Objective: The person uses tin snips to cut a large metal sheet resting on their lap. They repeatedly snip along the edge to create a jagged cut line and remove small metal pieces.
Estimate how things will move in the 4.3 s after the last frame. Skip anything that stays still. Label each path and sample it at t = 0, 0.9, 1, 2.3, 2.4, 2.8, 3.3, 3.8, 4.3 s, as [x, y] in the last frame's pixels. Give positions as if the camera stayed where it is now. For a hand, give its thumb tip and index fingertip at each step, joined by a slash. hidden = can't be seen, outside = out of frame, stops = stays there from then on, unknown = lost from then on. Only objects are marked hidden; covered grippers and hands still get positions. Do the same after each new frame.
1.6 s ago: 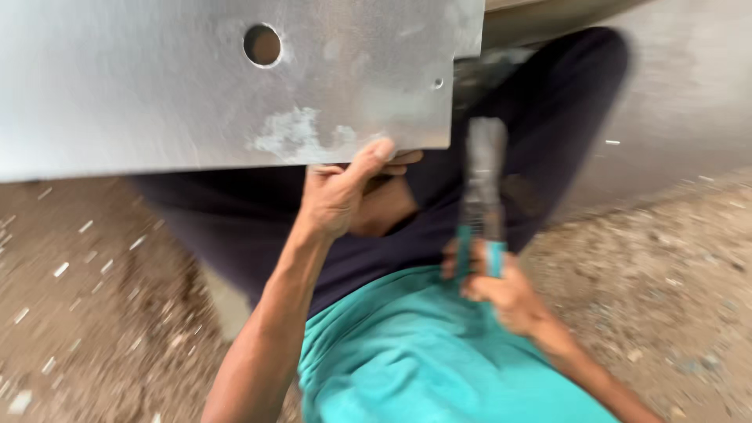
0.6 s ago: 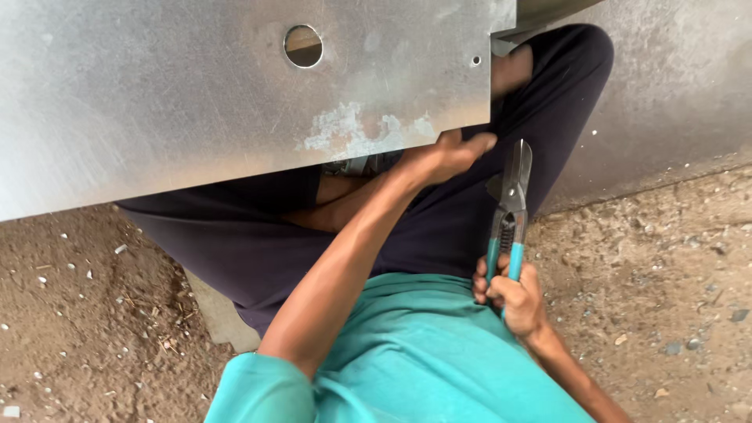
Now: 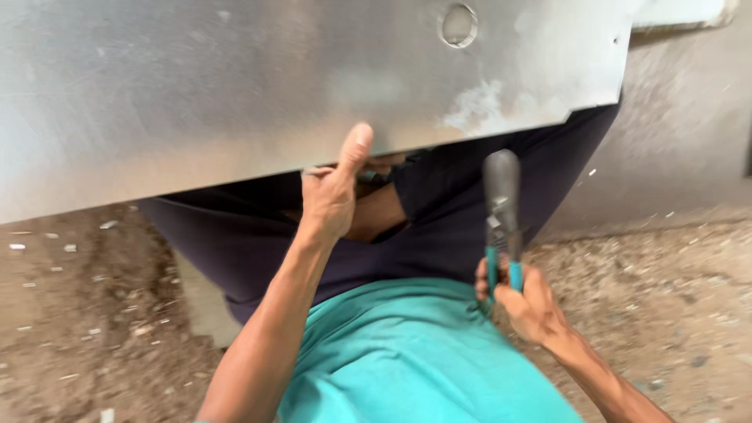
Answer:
large shiny metal sheet with round hole: [305, 82] [321, 100] [321, 101] [280, 88] [276, 94] [319, 83] [237, 127] [231, 132] [249, 130]
teal-handled tin snips: [503, 229] [467, 172] [465, 173] [495, 175] [522, 162] [528, 213] [539, 258] [414, 207] [408, 163]
left hand: [365, 119]/[376, 123] [382, 135]/[388, 128] [383, 135]/[389, 129] [454, 112]/[456, 106] [467, 108]/[467, 106] [502, 150]/[483, 149] [93, 256]/[125, 243] [286, 182]/[305, 171] [291, 167]/[304, 152]
right hand: [500, 286]/[483, 271] [520, 230]/[498, 210] [520, 228]/[497, 208] [481, 243]/[492, 233] [538, 237]/[549, 229] [505, 280]/[495, 269] [496, 279]/[498, 267] [469, 260]/[441, 239] [484, 198]/[483, 196]

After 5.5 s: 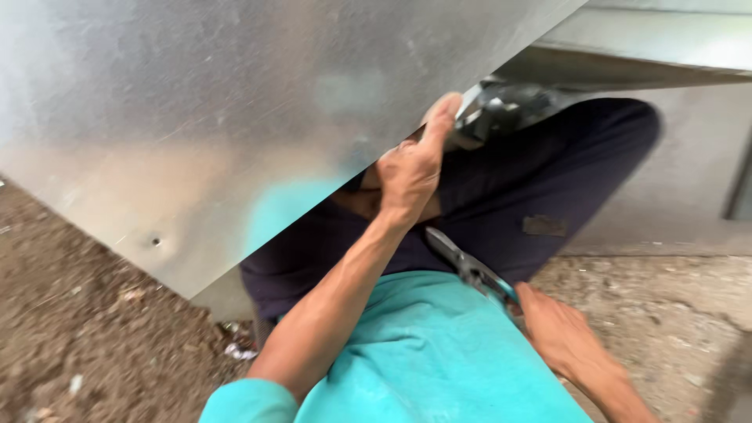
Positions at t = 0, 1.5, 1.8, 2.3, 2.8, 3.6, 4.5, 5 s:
large shiny metal sheet with round hole: [235, 100] [259, 100] [305, 121] [328, 67] [313, 48] [310, 58] [315, 49] [324, 50]
teal-handled tin snips: [472, 270] [491, 254] stops
small dark notched metal marking gauge: [544, 226] [544, 226] [544, 226] [544, 226] [551, 109] hidden [514, 148] [527, 169]
left hand: [440, 122]/[432, 142] [152, 231]/[134, 240] [167, 333]/[160, 301] [383, 190]/[377, 179] [448, 156]/[453, 168] [448, 151]/[450, 148] [458, 148]/[459, 149] [445, 157]/[443, 153]
right hand: [521, 303]/[524, 283] [471, 105]/[463, 118] [469, 230]/[475, 254] [551, 224]/[563, 198] [547, 114]/[559, 99] [552, 173]/[541, 165] [570, 118]/[544, 114] [513, 241]/[503, 234]

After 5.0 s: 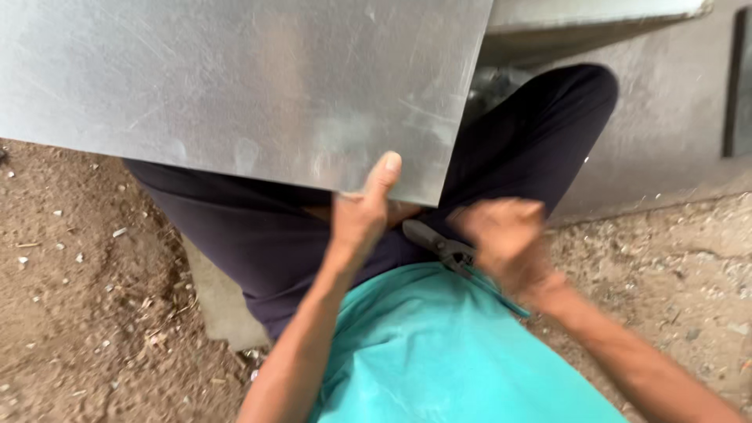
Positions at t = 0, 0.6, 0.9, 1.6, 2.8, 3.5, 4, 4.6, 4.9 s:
large shiny metal sheet with round hole: [247, 82] [349, 66] [366, 70] [379, 82] [266, 135] [244, 130] [220, 126] [181, 129] [117, 178]
teal-handled tin snips: [456, 254] [494, 271] [529, 226] [517, 199] [375, 224] [353, 219] [333, 211] [381, 201] [338, 193]
small dark notched metal marking gauge: [471, 162] [490, 176] stops
left hand: [384, 165]/[387, 161] [453, 132]/[459, 143] [512, 133]/[506, 134] [511, 140]/[510, 137] [284, 234]/[292, 233] [275, 240]/[278, 245] [274, 248]/[274, 250] [238, 206]/[250, 211] [119, 263]/[135, 242]
right hand: [474, 238]/[465, 233] [521, 305]/[512, 286] [532, 297]/[514, 264] [511, 266]/[498, 257] [430, 271]/[405, 250] [406, 262]/[396, 254] [386, 246]/[384, 238] [440, 236]/[411, 217] [405, 221]/[373, 210]

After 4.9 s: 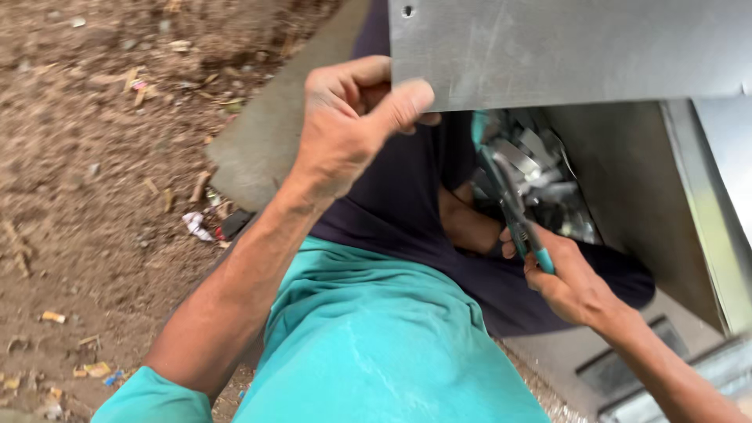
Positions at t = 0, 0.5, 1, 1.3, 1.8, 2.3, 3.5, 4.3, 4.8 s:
large shiny metal sheet with round hole: [564, 49] [544, 38] [556, 63] [518, 71] [599, 120] [631, 140] [548, 83] [538, 88] [513, 90]
teal-handled tin snips: [513, 206] [505, 158] [517, 157] [520, 204] [540, 288] [545, 284] [527, 244] [568, 194] [507, 207]
left hand: [429, 87]/[437, 84] [424, 90]/[435, 72] [432, 78]/[426, 81] [470, 76]/[458, 85] [621, 238]/[610, 227] [632, 248]/[626, 242] [514, 157]/[495, 134] [500, 145]/[482, 136] [507, 152]/[504, 143]
right hand: [532, 274]/[506, 240] [541, 234]/[512, 204] [542, 215]/[538, 213] [540, 284]/[512, 265] [509, 344]/[504, 294] [521, 330]/[522, 292] [523, 302]/[513, 290] [590, 256]/[578, 248] [480, 285]/[469, 260]

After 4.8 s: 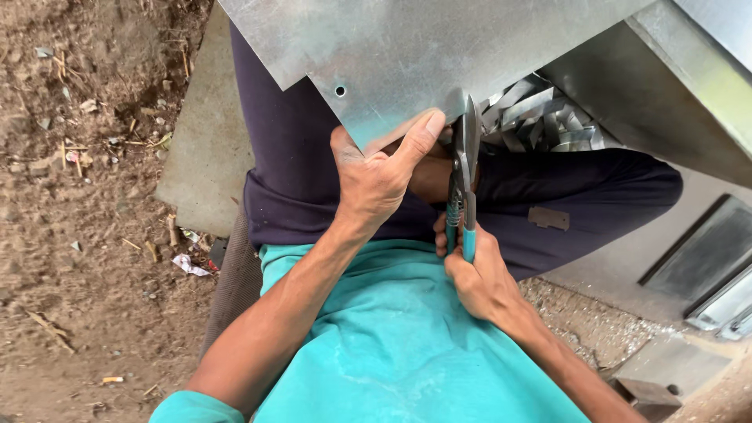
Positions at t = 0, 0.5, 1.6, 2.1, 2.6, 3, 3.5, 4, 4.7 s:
large shiny metal sheet with round hole: [423, 49] [453, 51] [477, 28] [471, 13] outside [643, 5] outside hidden hidden
teal-handled tin snips: [463, 176] [496, 171] [503, 164] [445, 181] [460, 261] [427, 265] stops
left hand: [435, 129]/[433, 114] [428, 126]/[431, 121] [420, 132]/[421, 130] [399, 134]/[394, 129] [290, 44]/[301, 52] [377, 110]/[383, 134] outside outside outside
right hand: [455, 263]/[440, 237] [534, 234]/[509, 210] [515, 225]/[504, 212] [470, 246]/[455, 235] [486, 302]/[497, 272] [585, 277]/[571, 253] outside [715, 90]/[728, 73] [731, 131]/[740, 120]

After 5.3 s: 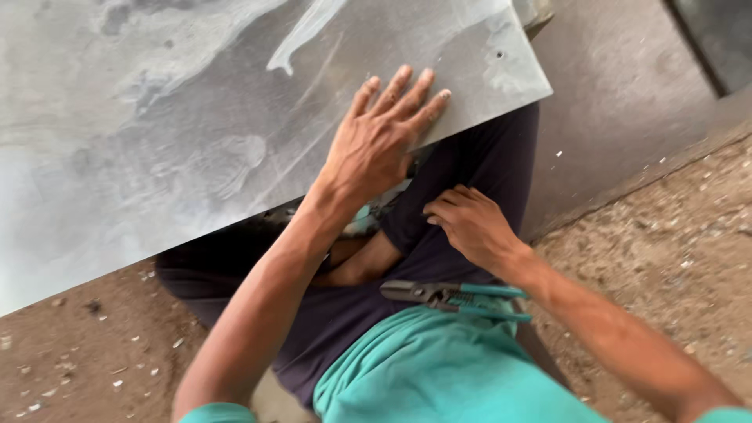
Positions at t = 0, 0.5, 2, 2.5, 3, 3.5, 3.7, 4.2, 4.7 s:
teal-handled tin snips: [442, 296] [442, 296] [442, 296] [442, 296] [516, 240] [422, 243] [423, 239] [468, 223] [458, 246]
small dark notched metal marking gauge: [421, 184] [531, 100] hidden [470, 186] stops
large metal sheet with white stains: [235, 112] [300, 101] [306, 96] [274, 128] [268, 188] [224, 234] [231, 236] [235, 197] [286, 156]
left hand: [406, 146]/[442, 90] [394, 145]/[435, 105] [399, 176]/[453, 108] [412, 141]/[432, 146] [247, 270]/[246, 263] [321, 296]/[322, 274] [318, 297]/[322, 279] [354, 236]/[363, 229] [397, 187]/[402, 182]
right hand: [439, 215]/[435, 205] [521, 115]/[529, 106] [489, 144]/[495, 141] [506, 283]/[496, 244] [531, 277]/[525, 269] [454, 292]/[435, 274] [462, 270]/[453, 269] [486, 292]/[465, 269] [445, 303]/[425, 271]

